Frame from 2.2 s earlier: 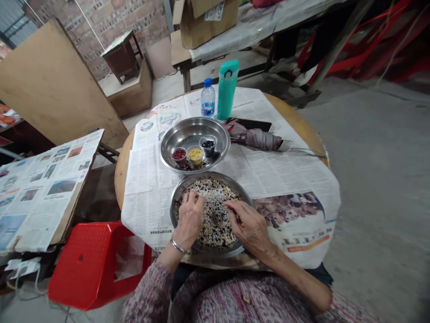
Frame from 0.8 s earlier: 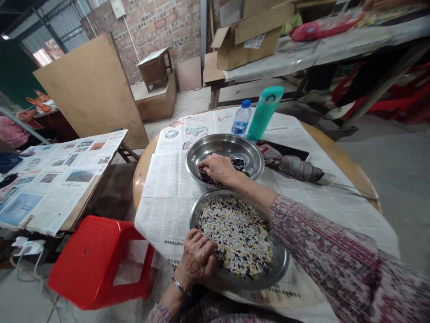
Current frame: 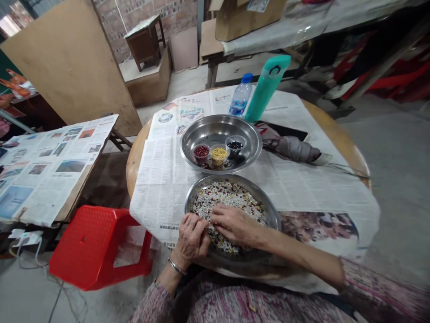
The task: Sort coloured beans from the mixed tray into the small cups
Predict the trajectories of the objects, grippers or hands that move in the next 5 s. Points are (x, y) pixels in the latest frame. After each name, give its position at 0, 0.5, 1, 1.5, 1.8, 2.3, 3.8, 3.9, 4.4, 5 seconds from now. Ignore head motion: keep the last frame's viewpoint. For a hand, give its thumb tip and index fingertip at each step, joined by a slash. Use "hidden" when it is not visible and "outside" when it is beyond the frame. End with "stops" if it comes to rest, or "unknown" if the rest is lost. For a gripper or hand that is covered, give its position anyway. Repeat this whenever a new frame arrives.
yellow bean: hidden hidden hidden hidden (221, 186) (215, 152) hidden hidden hidden hidden
right hand: (215, 221)/(213, 224) (218, 203)/(212, 198) (208, 224)/(201, 217) (225, 225)/(219, 225) (226, 186)/(219, 186) (217, 153)/(213, 155) (216, 214)/(211, 212) (226, 205)/(221, 204) (221, 224)/(213, 224) (230, 203)/(225, 204)

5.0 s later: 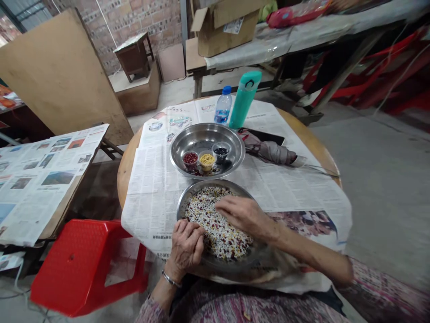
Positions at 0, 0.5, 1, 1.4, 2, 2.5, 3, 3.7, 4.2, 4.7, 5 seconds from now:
black bean: (216, 206) (217, 150) hidden hidden hidden hidden hidden hidden hidden hidden hidden
left hand: (201, 236)/(209, 232) (200, 236)/(207, 235) (201, 236)/(207, 235) (201, 236)/(206, 236) (199, 236)/(201, 226) (199, 235)/(203, 228) (199, 235)/(203, 230) (199, 235)/(202, 227) (199, 235)/(203, 233) (213, 229)/(212, 221) (234, 200)/(229, 190)
right hand: (219, 208)/(215, 209) (218, 150)/(218, 151) (223, 152)/(222, 157) (221, 226)/(223, 230) (207, 220)/(206, 221) (220, 230)/(213, 230) (217, 206)/(211, 201) (237, 216)/(231, 213) (230, 209)/(219, 206) (246, 225)/(241, 225) (250, 216)/(238, 207)

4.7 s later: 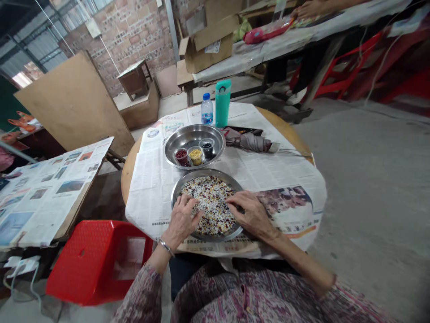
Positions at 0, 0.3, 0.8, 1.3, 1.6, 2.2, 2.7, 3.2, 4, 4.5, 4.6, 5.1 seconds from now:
red bean: hidden hidden hidden hidden hidden hidden hidden hidden hidden hidden (196, 188) (181, 158)
left hand: (202, 210)/(201, 203) (220, 186)/(215, 178) (211, 216)/(216, 218) (220, 216)/(222, 216) (199, 197)/(198, 188) (219, 229)/(220, 226) (211, 203)/(209, 191) (197, 199)/(204, 201) (205, 212)/(206, 209) (204, 196)/(207, 193) (198, 194)/(201, 192) (182, 160)/(185, 160)
right hand: (229, 203)/(225, 205) (232, 196)/(222, 190) (234, 196)/(224, 191) (233, 194)/(224, 191) (232, 194)/(223, 191) (232, 194)/(223, 192) (231, 194)/(223, 193) (231, 194)/(223, 192) (230, 195)/(222, 195) (223, 198)/(213, 193) (219, 199)/(211, 195) (230, 201)/(220, 198)

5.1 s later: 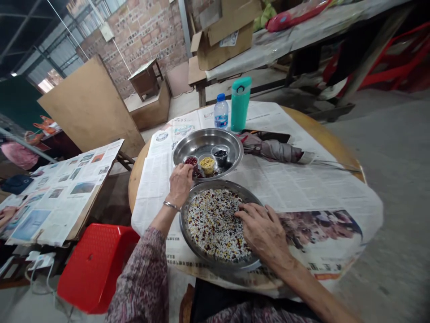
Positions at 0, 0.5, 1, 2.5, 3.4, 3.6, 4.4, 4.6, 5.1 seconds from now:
left hand: (191, 169)/(195, 170) (190, 161)/(193, 164) (202, 178)/(204, 180) (231, 241)/(237, 244) (240, 234)/(246, 228) (248, 251)/(250, 247) (233, 245)/(232, 235) (236, 230)/(241, 231) (231, 210)/(234, 205)
right hand: (247, 221)/(234, 215) (244, 218)/(234, 214) (245, 217)/(234, 213) (245, 219)/(234, 213) (250, 218)/(236, 206) stops

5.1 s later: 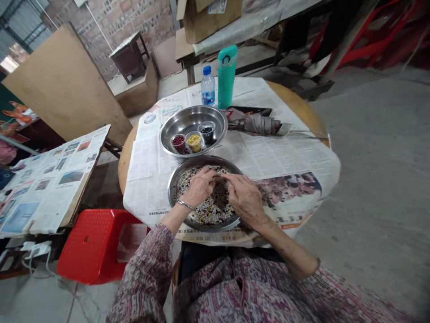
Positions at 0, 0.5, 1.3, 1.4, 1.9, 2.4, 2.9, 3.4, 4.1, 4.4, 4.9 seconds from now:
left hand: (215, 182)/(218, 178) (224, 218)/(226, 217) (215, 199)/(218, 197) (227, 210)/(229, 206) (220, 185)/(224, 177) (199, 202)/(202, 201) (188, 206)/(191, 208) (182, 206)/(187, 206) stops
right hand: (229, 183)/(220, 176) (228, 182)/(221, 175) (228, 180)/(221, 175) (229, 180)/(220, 175) (229, 180)/(222, 172) (223, 184)/(218, 181) (222, 213)/(215, 221) (190, 211)/(179, 202) (200, 186)/(198, 182) (202, 220)/(199, 222) (211, 186)/(206, 183)

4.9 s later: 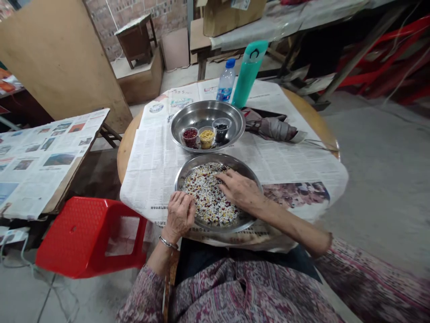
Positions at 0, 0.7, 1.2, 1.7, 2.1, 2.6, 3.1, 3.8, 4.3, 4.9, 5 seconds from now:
right hand: (220, 184)/(215, 180) (191, 203)/(186, 196) (217, 177)/(212, 177) (218, 215)/(216, 218) (207, 197)/(199, 200) (203, 210)/(199, 207) (222, 197)/(218, 192) (213, 183)/(209, 181) (202, 178)/(199, 176) (217, 201)/(207, 201) (228, 207)/(220, 212)

